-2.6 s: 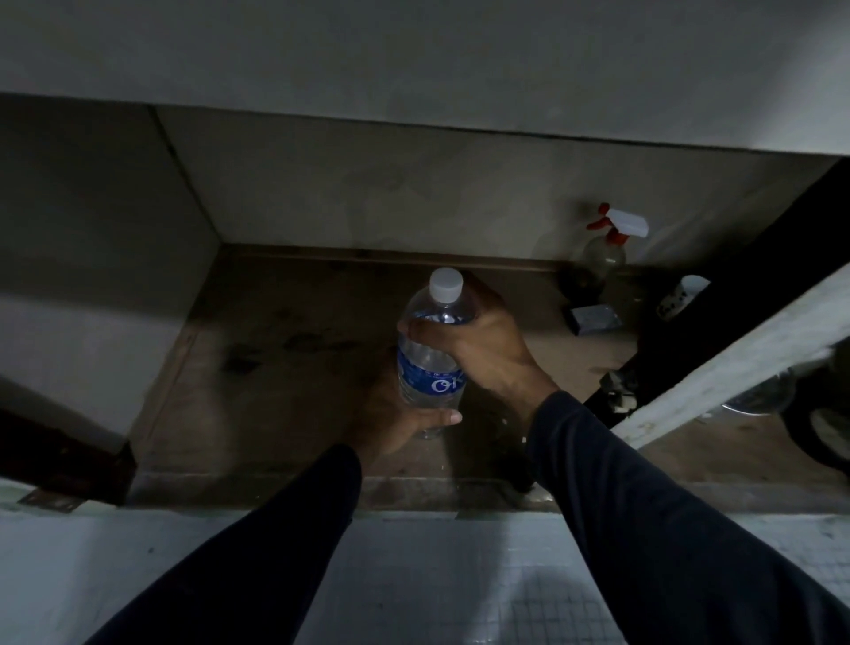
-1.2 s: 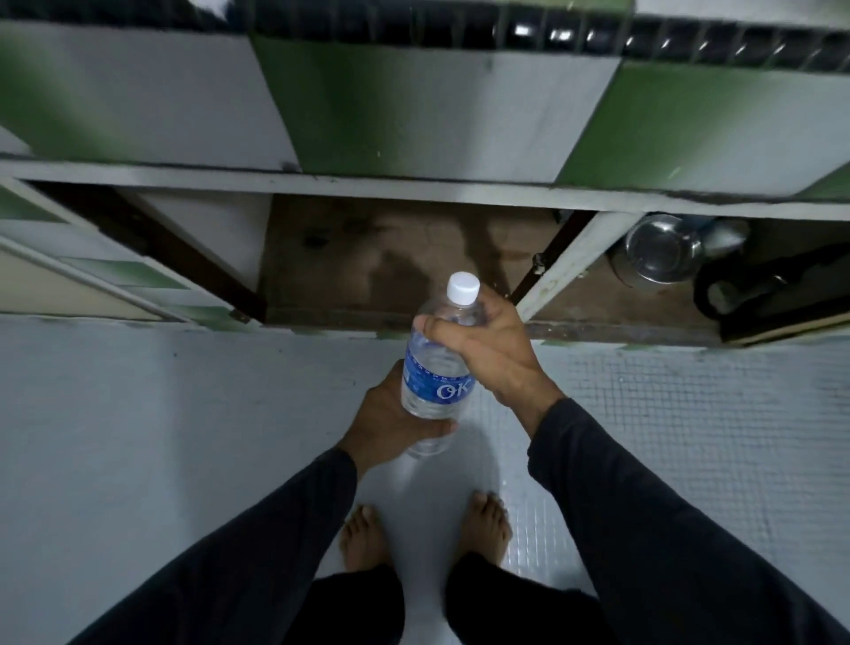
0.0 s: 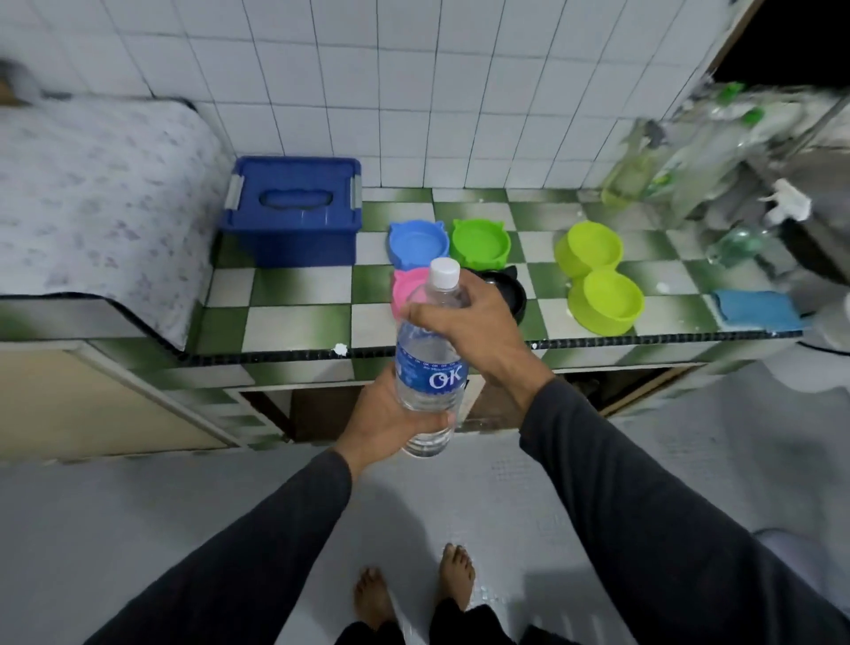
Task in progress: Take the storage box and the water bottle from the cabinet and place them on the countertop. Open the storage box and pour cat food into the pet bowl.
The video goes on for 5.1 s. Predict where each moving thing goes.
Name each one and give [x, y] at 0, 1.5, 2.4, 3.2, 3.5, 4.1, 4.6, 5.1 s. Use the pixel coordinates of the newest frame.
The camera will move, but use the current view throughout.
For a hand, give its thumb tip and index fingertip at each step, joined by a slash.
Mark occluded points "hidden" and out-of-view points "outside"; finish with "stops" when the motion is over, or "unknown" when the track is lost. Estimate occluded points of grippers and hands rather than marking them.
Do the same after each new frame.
clear water bottle with blue label: [432, 363] [678, 283] [678, 248] [661, 260] stops
left hand: [457, 421]/[435, 360] [730, 312]/[705, 255] [709, 264]/[701, 226] [694, 269]/[680, 236] [694, 268]/[682, 234] [675, 245]/[661, 217] [660, 243]/[641, 223] [650, 251]/[625, 228]
right hand: [402, 309]/[422, 290] [749, 199]/[761, 206] [736, 172]/[751, 166] [716, 195]/[729, 182] [720, 192]/[730, 181] [761, 192]/[757, 182] [738, 261]/[743, 250] [740, 271]/[734, 249]

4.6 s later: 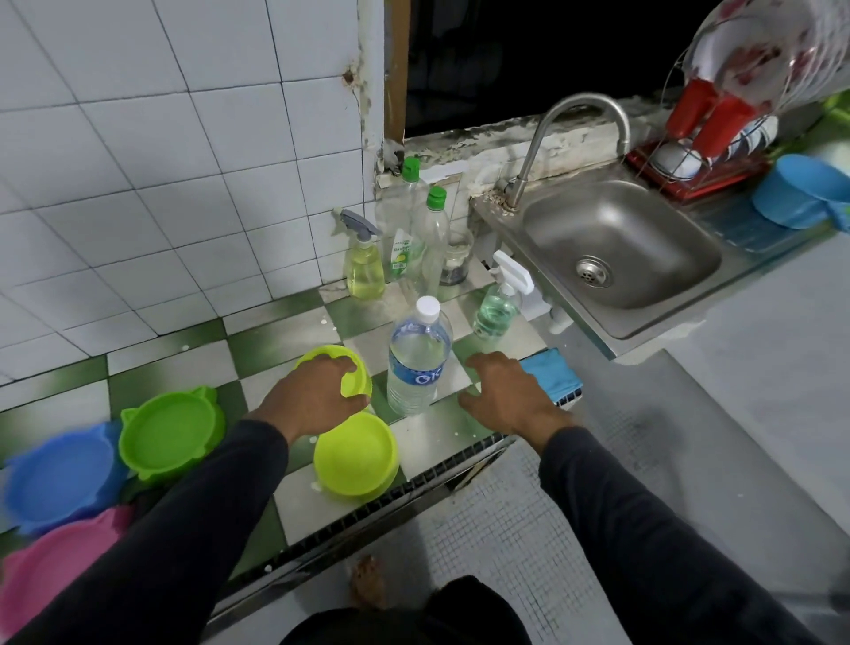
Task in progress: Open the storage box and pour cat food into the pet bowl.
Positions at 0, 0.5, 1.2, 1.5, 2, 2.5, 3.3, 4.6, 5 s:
left hand: [368, 395]/[352, 361] [326, 449]/[298, 413] outside outside outside outside outside outside outside
right hand: [458, 396]/[469, 366] [444, 437]/[443, 391] [258, 599]/[263, 543] outside outside outside outside outside outside

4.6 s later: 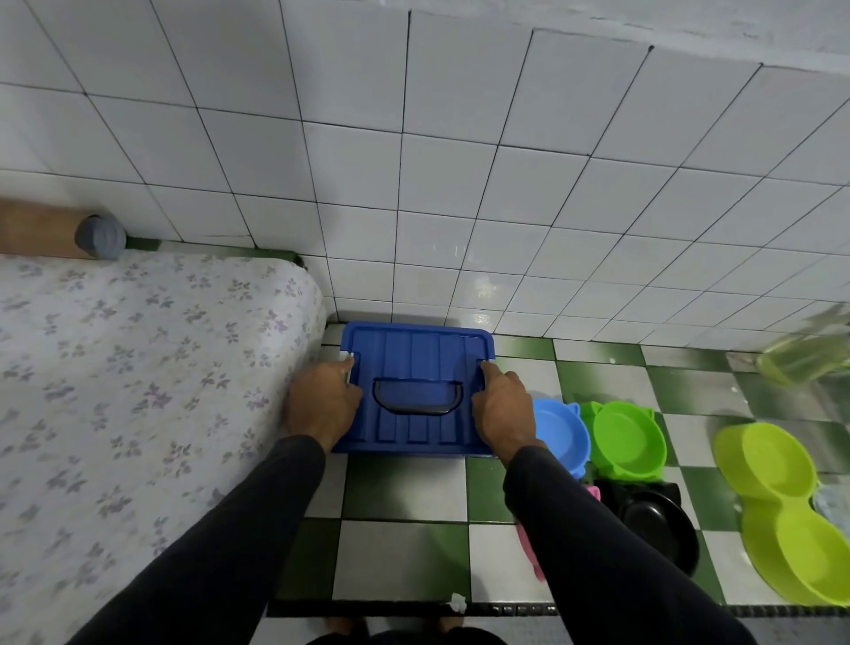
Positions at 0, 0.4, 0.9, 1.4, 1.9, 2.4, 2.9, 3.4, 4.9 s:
blue storage box lid with handle: [416, 388] [416, 389] [416, 389] [417, 388] [416, 389] [363, 361] [160, 357] [126, 362] [129, 368]
left hand: [350, 381]/[349, 350] [341, 380]/[344, 363] [321, 386]/[320, 361] [333, 379]/[324, 363] [339, 380]/[337, 352] [259, 346]/[258, 317] [21, 375]/[20, 341] outside/[5, 349] [450, 352]/[450, 334]
right hand: [482, 387]/[485, 362] [493, 389]/[497, 373] [508, 386]/[495, 386] [509, 382]/[510, 371] [492, 388]/[493, 361] [440, 352]/[446, 326] [231, 353]/[232, 327] [179, 355]/[189, 351] [452, 415]/[470, 407]

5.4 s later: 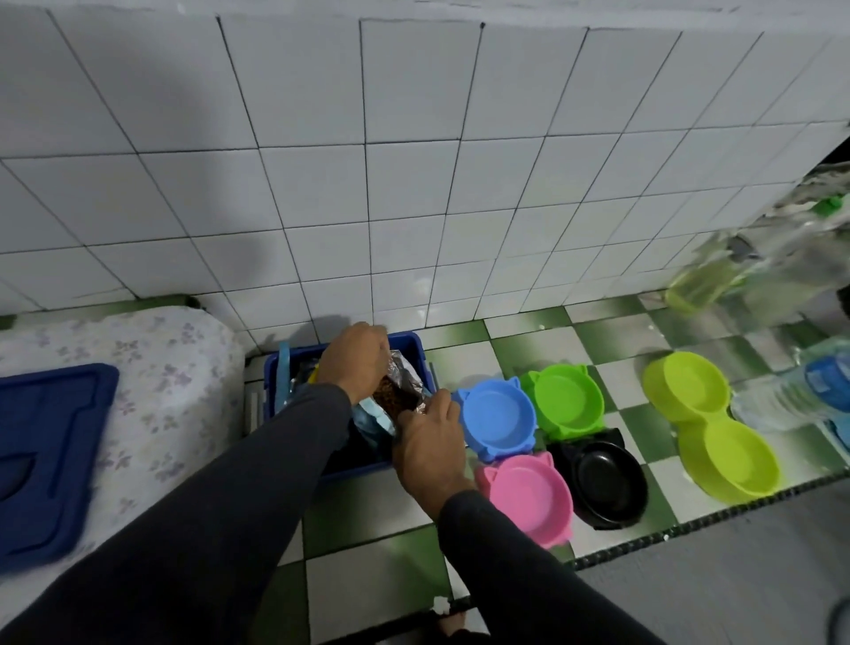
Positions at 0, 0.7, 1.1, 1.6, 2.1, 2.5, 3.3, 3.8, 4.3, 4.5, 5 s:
open blue foil cat food bag: [392, 402] [384, 395] [378, 399] [376, 393] [366, 394] [359, 387] [547, 387] [585, 398] [588, 393] [593, 389] [593, 379]
left hand: [377, 347]/[380, 360] [377, 339]/[379, 351] [355, 344]/[363, 347] [349, 332]/[360, 334] [319, 360]/[341, 350] [319, 382]/[340, 359] [503, 387]/[501, 363] [545, 426]/[556, 406] [564, 419]/[572, 404] [573, 412]/[581, 394] [576, 407]/[579, 388]
right hand: [399, 438]/[403, 423] [365, 418]/[394, 400] [388, 418]/[404, 399] [397, 404]/[397, 397] [421, 373]/[410, 380] [428, 367]/[418, 362] [597, 352]/[615, 351] [631, 361]/[658, 361] [635, 363]/[625, 362] [629, 359]/[626, 359] [606, 350]/[598, 350]

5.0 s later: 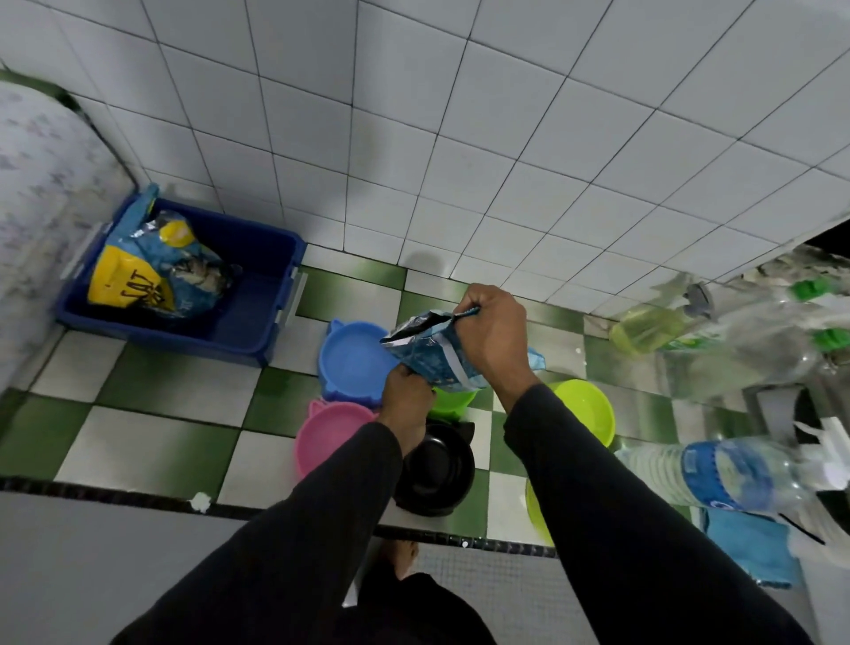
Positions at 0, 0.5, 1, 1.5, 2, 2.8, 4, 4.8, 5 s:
open blue foil cat food bag: [448, 354] [441, 348] [436, 350] [433, 349] [431, 351] [429, 354] stops
right hand: [467, 326]/[456, 322] [455, 319]/[446, 317] [442, 316]/[432, 318] [430, 314]/[419, 315] [414, 317]/[410, 317] [418, 321]/[402, 320] [408, 314]/[396, 311] stops

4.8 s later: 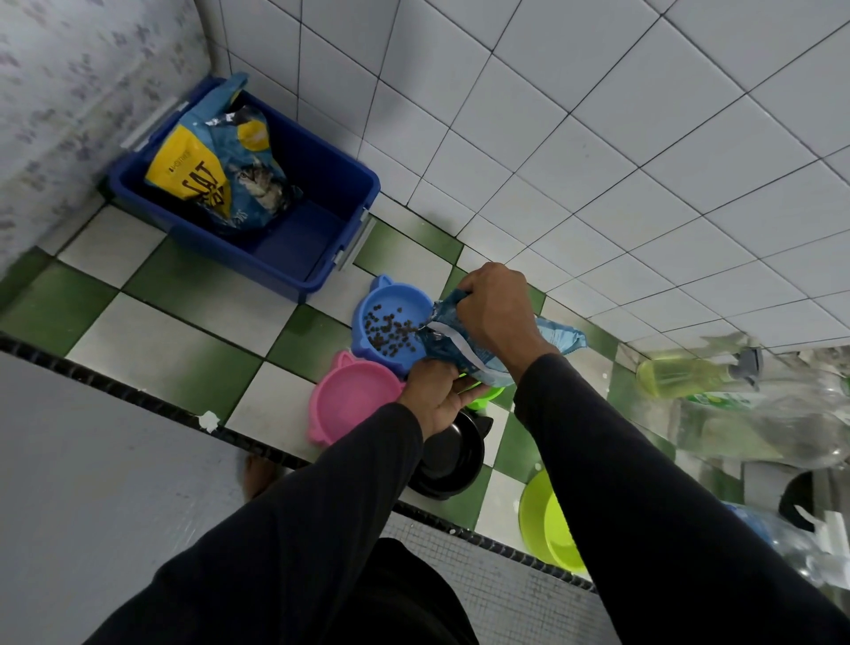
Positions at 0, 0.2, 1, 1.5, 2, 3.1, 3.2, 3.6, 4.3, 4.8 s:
open blue foil cat food bag: [475, 342] [474, 341] [475, 340] [473, 340] [475, 340] [514, 356] [522, 360] [540, 372] [561, 399] [573, 403]
left hand: [459, 376]/[471, 352] [458, 373]/[469, 350] [454, 368]/[468, 345] [459, 365]/[466, 346] [456, 366]/[465, 345] [478, 360]/[493, 343] [487, 364]/[498, 345] [511, 393]/[500, 349] [527, 410]/[518, 374] [534, 411]/[535, 387]
right hand: [471, 297]/[455, 292] [471, 296]/[456, 290] [474, 290]/[460, 284] [472, 291]/[462, 285] [474, 291]/[461, 285] [543, 350]/[546, 332] [552, 354]/[556, 339] [578, 370]/[587, 354] [597, 386]/[599, 369] [610, 390]/[605, 374]

